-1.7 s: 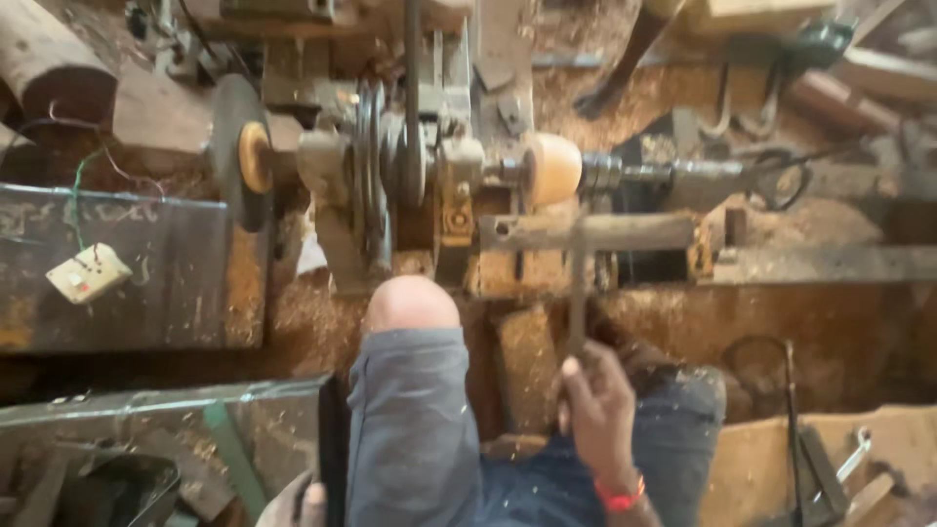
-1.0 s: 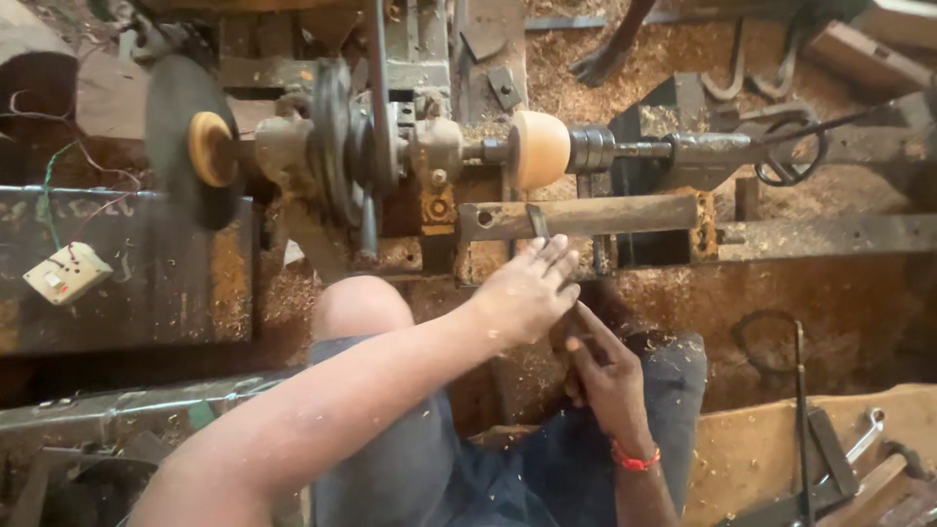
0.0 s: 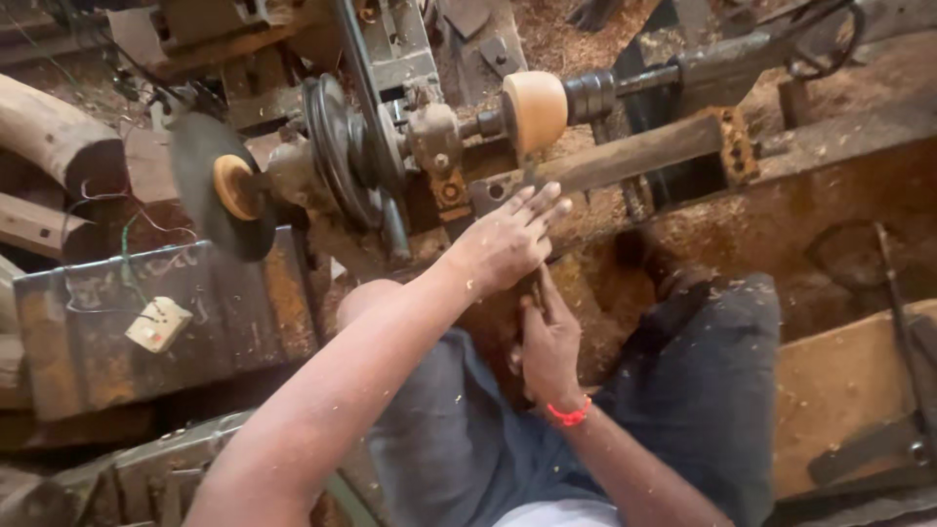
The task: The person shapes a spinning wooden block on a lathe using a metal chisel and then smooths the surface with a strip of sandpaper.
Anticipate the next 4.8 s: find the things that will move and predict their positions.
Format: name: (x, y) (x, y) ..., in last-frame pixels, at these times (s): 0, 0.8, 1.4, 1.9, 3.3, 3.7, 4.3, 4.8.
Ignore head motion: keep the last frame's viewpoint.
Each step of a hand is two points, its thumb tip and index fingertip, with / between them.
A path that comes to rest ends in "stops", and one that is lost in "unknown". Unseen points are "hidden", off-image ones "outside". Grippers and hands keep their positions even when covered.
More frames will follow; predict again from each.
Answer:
left hand: (527, 258)/(537, 237) (526, 251)/(527, 240) (523, 249)/(526, 238) (523, 247)/(527, 237) stops
right hand: (524, 300)/(531, 261) (519, 294)/(530, 252) (511, 290)/(528, 250) (511, 288)/(529, 247) (512, 286)/(530, 245) (511, 282)/(530, 246) (514, 285)/(533, 247) (515, 290)/(532, 251)

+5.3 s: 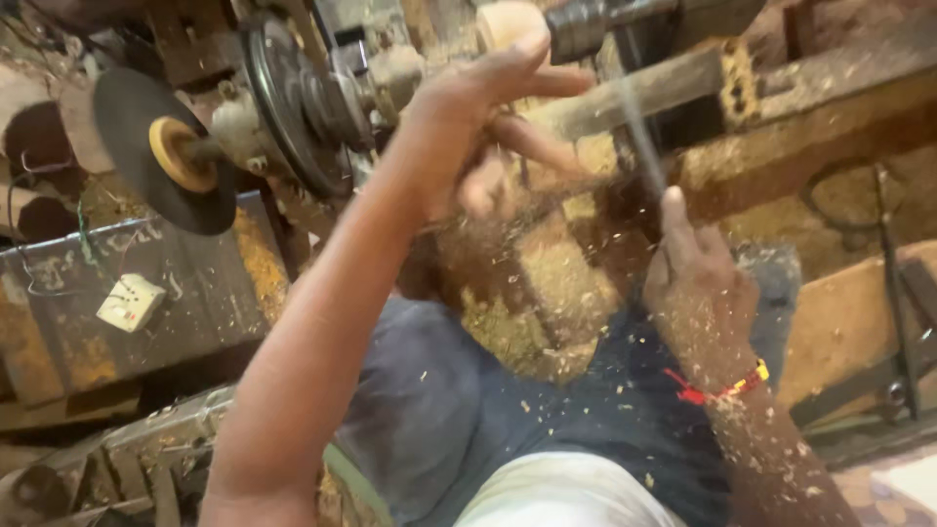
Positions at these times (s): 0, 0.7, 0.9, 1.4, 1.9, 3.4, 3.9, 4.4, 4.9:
flat metal chisel: (657, 183) (648, 229) (645, 241) (613, 249) (626, 237) (623, 205) (612, 207) (607, 212) (610, 214)
left hand: (534, 130)/(501, 92) (598, 509)/(621, 491) (627, 431)/(629, 408) (655, 237)/(670, 259) (600, 239)/(621, 192) (615, 198)/(592, 188) (611, 194)/(605, 178) (614, 200)/(619, 183) (596, 198)/(592, 182)
right hand: (668, 247)/(676, 193) (688, 269)/(715, 199) (644, 282)/(662, 233) (717, 296)/(690, 276) (647, 277)/(649, 247) (644, 252)/(647, 214) (631, 254)/(636, 216) (621, 257)/(629, 219) (623, 259)/(631, 221)

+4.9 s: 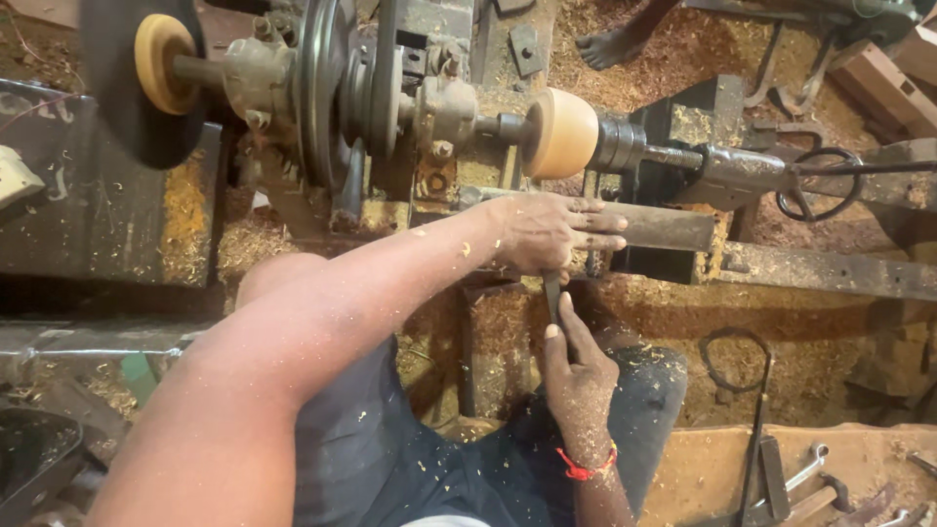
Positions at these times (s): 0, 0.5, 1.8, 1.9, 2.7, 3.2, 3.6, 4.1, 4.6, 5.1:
left hand: (543, 269)/(543, 254) (560, 277)/(566, 262) (549, 280)/(562, 256) (546, 279)/(557, 254) (539, 275)/(553, 250) (540, 270)/(552, 250) (543, 267)/(549, 251) (551, 275)/(585, 254) (535, 266)/(539, 253) (545, 265)/(557, 248)

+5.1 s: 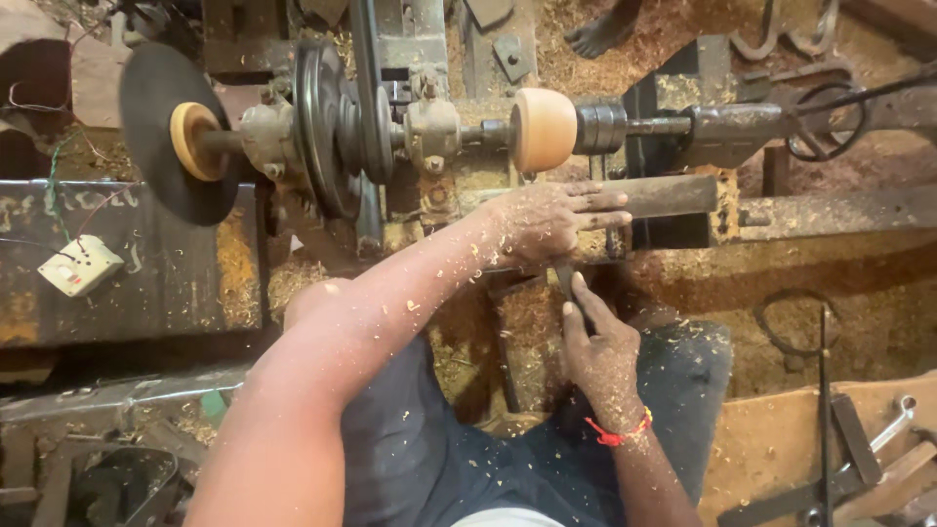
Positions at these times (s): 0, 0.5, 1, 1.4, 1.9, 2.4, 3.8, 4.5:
flat metal chisel: (564, 274) (564, 270) (567, 270) (565, 271) (561, 273) (552, 273) (541, 283) (539, 290)
left hand: (559, 261)/(568, 242) (566, 252)/(568, 240) (557, 261)/(553, 248) (563, 273)/(557, 261) (556, 265)/(543, 258) (543, 264)/(544, 252) (533, 274)/(568, 258) (549, 275)/(574, 250)
right hand: (572, 309)/(579, 280) (576, 306)/(584, 275) (579, 303)/(586, 275) (575, 306)/(582, 277) (570, 306)/(578, 276) (561, 308)/(570, 279) (543, 324)/(555, 286) (549, 330)/(553, 292)

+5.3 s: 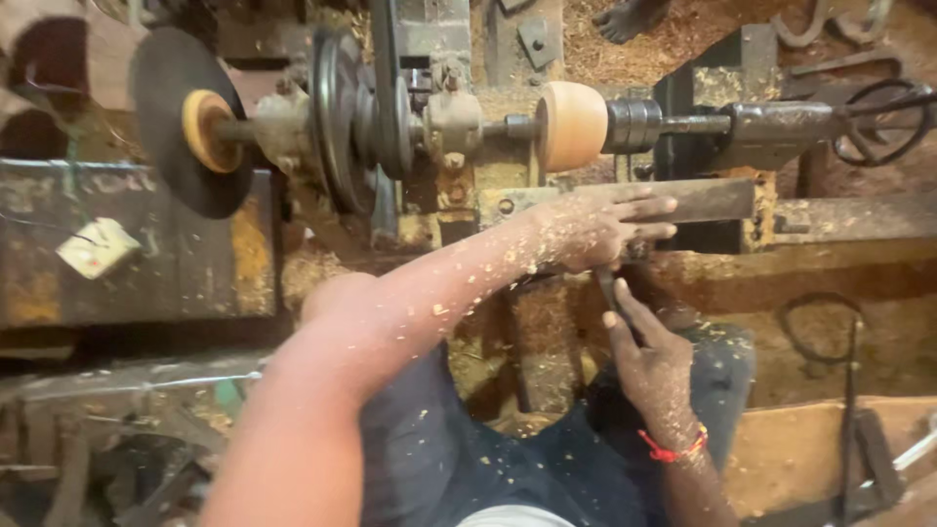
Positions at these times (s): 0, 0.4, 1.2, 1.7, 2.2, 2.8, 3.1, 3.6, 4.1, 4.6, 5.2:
left hand: (604, 276)/(609, 253) (592, 269)/(592, 267) (592, 273)/(650, 252) (597, 264)/(591, 256) (600, 272)/(617, 260) (589, 282)/(588, 277) (589, 264)/(590, 256) (600, 262)/(605, 256) (590, 271)/(605, 260) (585, 266)/(597, 252) (577, 268)/(602, 251)

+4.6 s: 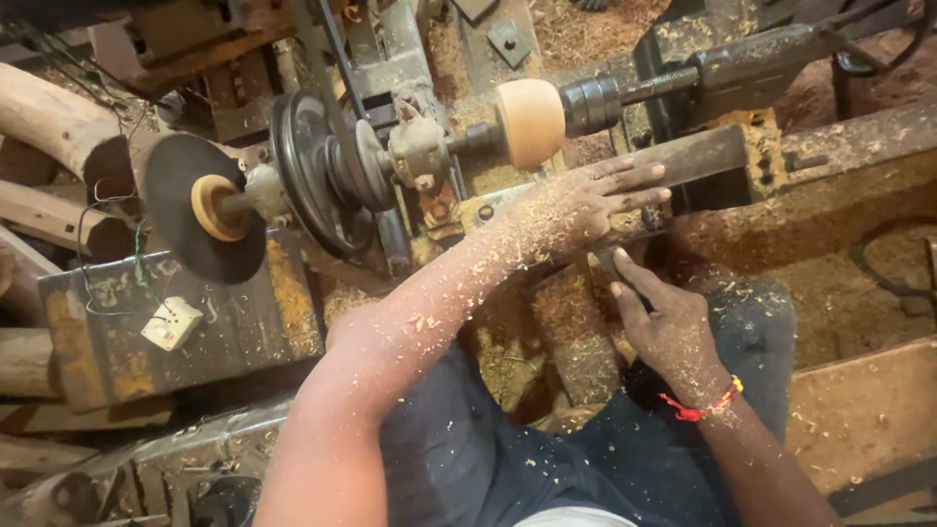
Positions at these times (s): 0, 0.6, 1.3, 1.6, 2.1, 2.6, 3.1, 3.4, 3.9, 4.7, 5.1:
flat metal chisel: (603, 253) (599, 255) (603, 253) (604, 250) (605, 248) (599, 249) (617, 258) (724, 313) (619, 296) (585, 282) (585, 268)
left hand: (588, 243)/(599, 226) (582, 246)/(605, 225) (590, 249)/(618, 221) (578, 256)/(618, 218) (590, 241)/(613, 218) (589, 240)/(595, 225) (598, 239)/(644, 220) (604, 283)/(602, 260) (492, 360)/(491, 350) (585, 268)/(591, 258) (586, 250)/(584, 238)
right hand: (618, 286)/(620, 253) (615, 287)/(617, 254) (616, 285)/(621, 253) (615, 283)/(621, 251) (611, 282)/(620, 250) (604, 286)/(616, 257) (620, 292)/(634, 255) (707, 362)/(737, 314) (606, 322)/(623, 282) (594, 325)/(606, 288) (592, 308)/(601, 271)

